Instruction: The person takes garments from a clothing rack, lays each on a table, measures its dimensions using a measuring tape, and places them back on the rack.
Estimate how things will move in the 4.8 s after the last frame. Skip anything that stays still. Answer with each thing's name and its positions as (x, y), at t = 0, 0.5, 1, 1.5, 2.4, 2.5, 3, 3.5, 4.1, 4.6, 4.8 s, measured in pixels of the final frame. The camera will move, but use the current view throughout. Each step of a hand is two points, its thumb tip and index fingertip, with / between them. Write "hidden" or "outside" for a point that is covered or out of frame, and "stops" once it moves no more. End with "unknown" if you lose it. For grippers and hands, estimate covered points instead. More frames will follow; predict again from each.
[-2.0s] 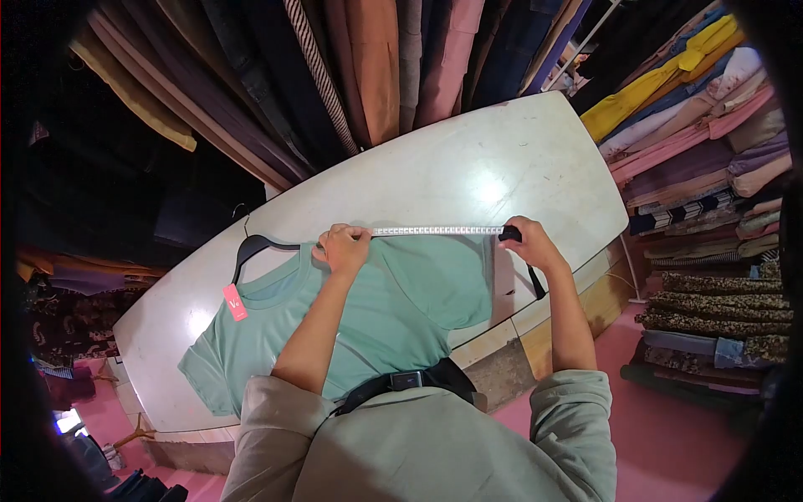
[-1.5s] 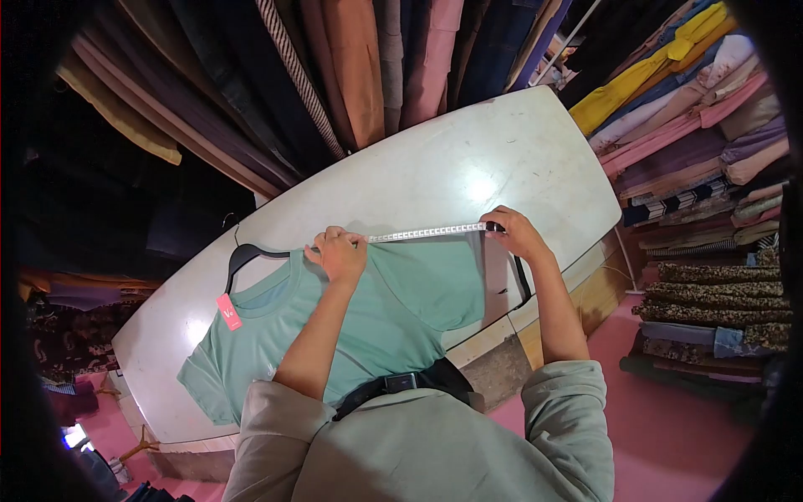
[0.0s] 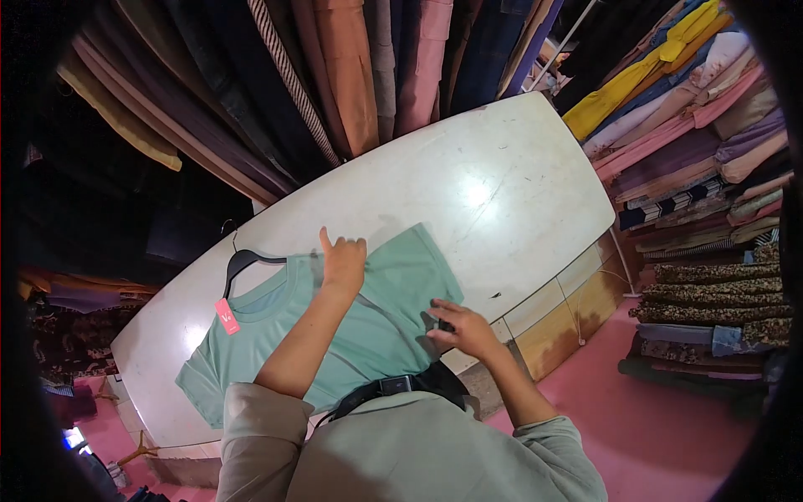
mint green T-shirt on a black hanger: (345, 341) (342, 348) (355, 333) (355, 333) (355, 333) (355, 333) (355, 333) (299, 370) (250, 375) (231, 327) (221, 333)
black and pink retractable tape measure with strap: (445, 326) (452, 336) (445, 305) (450, 320) (462, 337) (462, 336) (470, 325) (477, 302) (343, 296) (319, 227) (325, 242)
left hand: (362, 264)/(358, 243) (394, 326)/(395, 266) (436, 295)/(435, 295) (406, 236)/(401, 236) (407, 236)/(403, 235) (407, 236)/(403, 235) (347, 288)/(339, 271) (245, 371)/(214, 364) (224, 341)/(197, 331) (197, 281)/(176, 274) (191, 298)/(170, 287)
right hand: (432, 335)/(436, 311) (437, 341)/(437, 325) (438, 309)/(447, 286) (440, 320)/(443, 301) (450, 338)/(453, 319) (451, 336)/(454, 319) (456, 331)/(471, 299) (461, 308)/(466, 276) (327, 297)/(325, 259) (301, 231)/(302, 199) (316, 236)/(312, 215)

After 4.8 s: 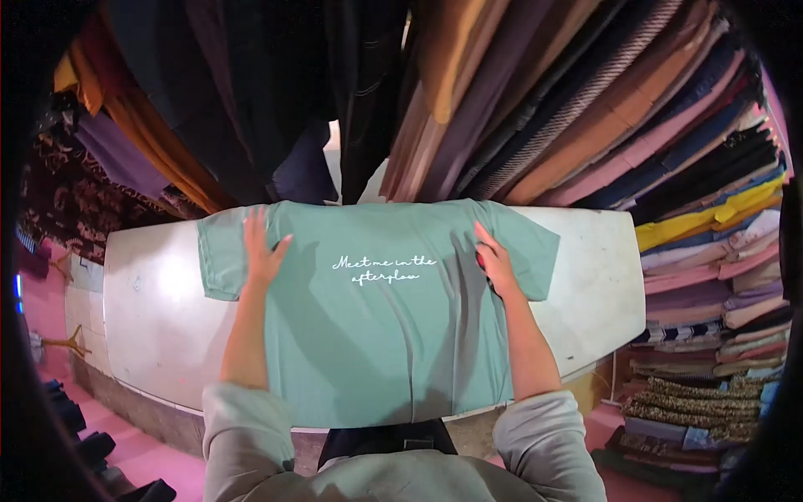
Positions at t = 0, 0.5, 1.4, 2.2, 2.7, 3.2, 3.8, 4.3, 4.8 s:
mint green T-shirt on a black hanger: (383, 307) (383, 321) (388, 341) (391, 341) (393, 336) (395, 330) stops
black and pink retractable tape measure with strap: (484, 261) (601, 438) (502, 406) (553, 402) (562, 379) (549, 297) (590, 385) (535, 377) (536, 373)
left hand: (285, 242)/(263, 215) (259, 414)/(252, 408) (253, 407)/(251, 410) (237, 410)/(234, 407) (242, 396)/(237, 391) (239, 302)/(235, 309) (248, 371)/(240, 367) (246, 373)/(245, 378) (242, 374)/(242, 376)
right hand: (482, 252)/(479, 231) (602, 415)/(600, 413) (498, 401)/(502, 397) (545, 396)/(545, 394) (551, 372)/(554, 369) (536, 291)/(538, 292) (581, 377)/(584, 374) (529, 372)/(534, 372) (536, 368)/(539, 367)

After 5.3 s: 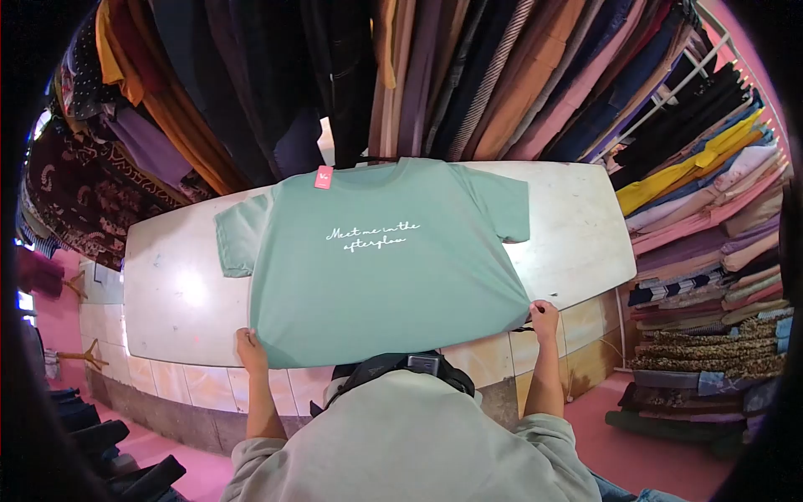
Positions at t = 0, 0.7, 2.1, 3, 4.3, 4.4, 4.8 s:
black and pink retractable tape measure with strap: (541, 311) (499, 292) (388, 299) (509, 246) (520, 241) (503, 242) (443, 280)
left hand: (249, 330)/(247, 331) (257, 282)/(251, 284) (338, 294)/(342, 293) (250, 280)/(248, 279) (250, 277)/(246, 279) (268, 273)/(263, 275) (322, 278)/(309, 270)
right hand: (533, 306)/(534, 305) (494, 292)/(494, 278) (377, 308)/(382, 292) (495, 252)/(502, 250) (506, 244)/(512, 239) (487, 244)/(495, 232) (433, 280)/(452, 249)

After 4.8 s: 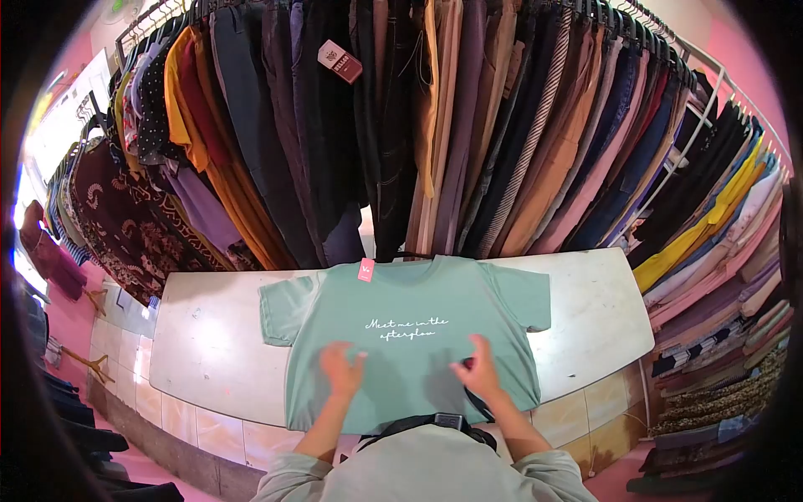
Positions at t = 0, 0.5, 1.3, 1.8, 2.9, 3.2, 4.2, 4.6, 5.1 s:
mint green T-shirt on a black hanger: (409, 359) (407, 368) (420, 380) (430, 379) (445, 383) (437, 391) (448, 342) (446, 343) (433, 353)
black and pink retractable tape measure with strap: (468, 365) (537, 404) (517, 433) (517, 433) (539, 444) (550, 447) (477, 312) (381, 264) (363, 261)
black jeans with white stitching: (395, 148) (395, 148) (395, 148) (395, 148) (395, 148) (395, 148) (395, 148) (371, 129) (385, 118)
left hand: (359, 358)/(348, 350) (299, 390)/(290, 389) (375, 303)/(362, 304) (390, 303)/(377, 303) (402, 310)/(389, 315) (404, 312)/(389, 314) (317, 368)/(307, 370) (327, 355)/(317, 353) (334, 354)/(324, 350)
right hand: (459, 365)/(477, 338) (525, 406)/(533, 403) (507, 429)/(514, 430) (506, 429)/(513, 429) (536, 433)/(536, 434) (556, 437)/(555, 431) (461, 307)/(464, 295) (356, 268)/(368, 271) (364, 269)/(359, 271)

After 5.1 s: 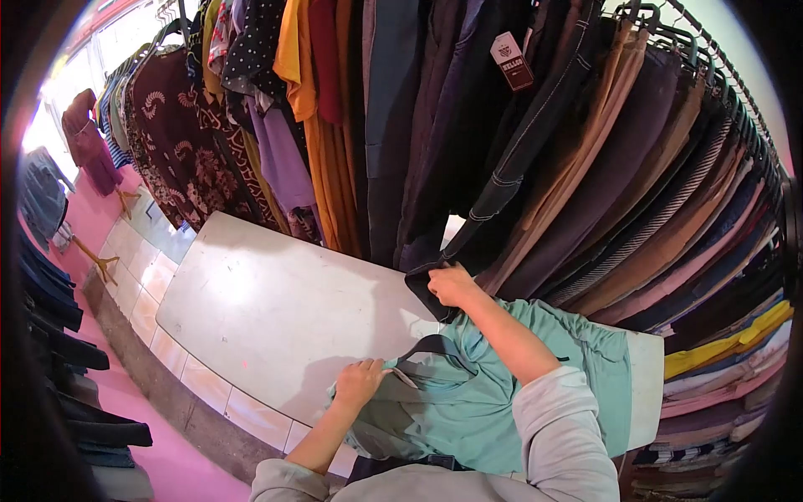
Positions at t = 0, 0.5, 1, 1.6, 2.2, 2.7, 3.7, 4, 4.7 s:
mint green T-shirt on a black hanger: (483, 395) (484, 399) (459, 384) (422, 366) (423, 365) (424, 364) (413, 367) (403, 369) (435, 367)
black and pink retractable tape measure with strap: (443, 277) (444, 269) (512, 245) (649, 367) (450, 408) stops
black jeans with white stitching: (527, 142) (522, 145) (555, 148) (538, 160) (516, 176) (516, 176) hidden hidden hidden
left hand: (388, 371)/(378, 363) (397, 365)/(386, 358) (302, 373)/(296, 377) (240, 325)/(234, 332) unknown
right hand: (446, 290)/(439, 289) (436, 284)/(429, 286) (503, 247)/(507, 245) (637, 357)/(640, 350) (451, 413)/(462, 392) (601, 348)/(603, 345) (601, 324)/(603, 322) (609, 314)/(608, 312) (596, 446)/(602, 445)

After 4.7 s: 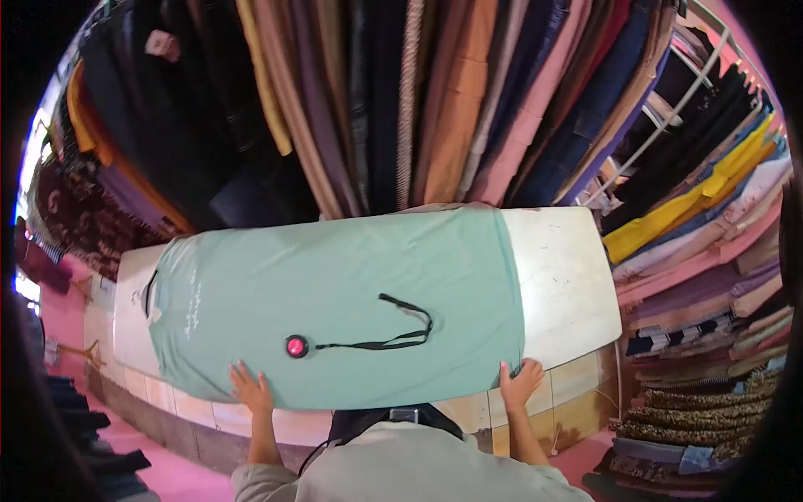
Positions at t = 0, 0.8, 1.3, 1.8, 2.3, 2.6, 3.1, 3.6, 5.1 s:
mint green T-shirt on a black hanger: (333, 311) (320, 306) (277, 310) stops
black and pink retractable tape measure with strap: (296, 346) (296, 346) (296, 346) (296, 346) (296, 346) (296, 346) (380, 357) (216, 361) (238, 355)
left hand: (259, 375)/(238, 363) (208, 394)/(190, 387) (162, 373)/(159, 371) (156, 353)/(150, 350) (159, 353)/(156, 332) (159, 356)/(151, 335) (167, 369)/(159, 353) (182, 361)/(183, 353) (153, 338)/(145, 337)
right hand: (514, 361)/(525, 359) (520, 363)/(541, 362) (385, 384)/(394, 365) (394, 379)/(406, 359) (395, 381)/(410, 360) (360, 372)/(367, 352) (371, 352)/(380, 337) (213, 354)/(214, 354) (241, 356)/(247, 354)

